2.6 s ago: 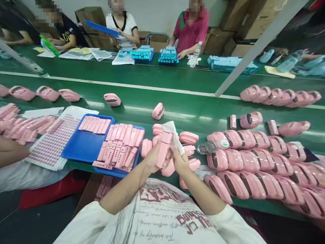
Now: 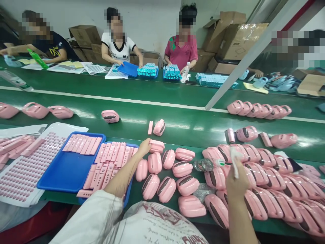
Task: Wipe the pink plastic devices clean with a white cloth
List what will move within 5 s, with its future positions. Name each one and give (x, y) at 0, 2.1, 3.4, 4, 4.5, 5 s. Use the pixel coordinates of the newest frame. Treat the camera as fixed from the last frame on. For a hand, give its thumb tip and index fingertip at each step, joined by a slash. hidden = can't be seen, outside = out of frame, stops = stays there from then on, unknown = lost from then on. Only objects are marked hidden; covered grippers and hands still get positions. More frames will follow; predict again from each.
white cloth: (235, 161) (226, 161) (182, 176) (190, 169) (171, 176) (184, 166)
pink toy speaker with handle: (156, 146) hidden hidden (172, 203) (156, 181) (163, 190)
right hand: (232, 166)/(230, 161) (224, 163)/(226, 158) (180, 197)/(174, 174) (182, 168)/(173, 160) (166, 200)/(163, 185) (189, 189)/(177, 162)

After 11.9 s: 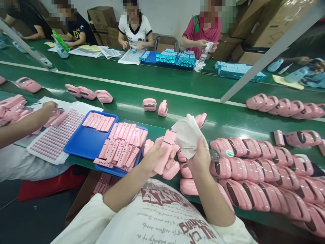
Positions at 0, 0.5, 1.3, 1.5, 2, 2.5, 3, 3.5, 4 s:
white cloth: (188, 134) (164, 148) (169, 144) (189, 140) (191, 148) (191, 151) (191, 152) (169, 134) (185, 132)
pink toy microphone: (165, 152) (166, 154) (167, 156) (168, 157) (156, 141) (155, 137) (155, 135) stops
pink toy microphone: hidden hidden hidden hidden hidden hidden (138, 136) (158, 159) (171, 147)
left hand: (169, 147)/(170, 150) (164, 137)/(175, 150) unknown
right hand: (199, 136)/(187, 129) (164, 174)/(157, 158) (168, 170)/(160, 156) (196, 144)/(187, 137) (203, 147)/(195, 147) (203, 147)/(197, 149) (203, 148)/(197, 145) (165, 158)/(159, 143) (196, 136)/(183, 127)

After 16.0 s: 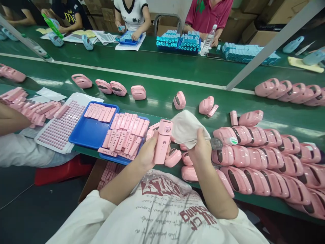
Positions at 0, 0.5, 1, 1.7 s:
white cloth: (187, 128) (183, 133) (168, 130) (167, 139)
pink toy microphone: (162, 142) (165, 148) (170, 153) (175, 160)
left hand: (158, 127)/(172, 139) (169, 135)/(173, 142) (181, 147)/(183, 149) (177, 169)/(185, 161)
right hand: (199, 127)/(190, 123) (193, 132)/(183, 126) (182, 133)/(174, 143) (186, 135)/(169, 134)

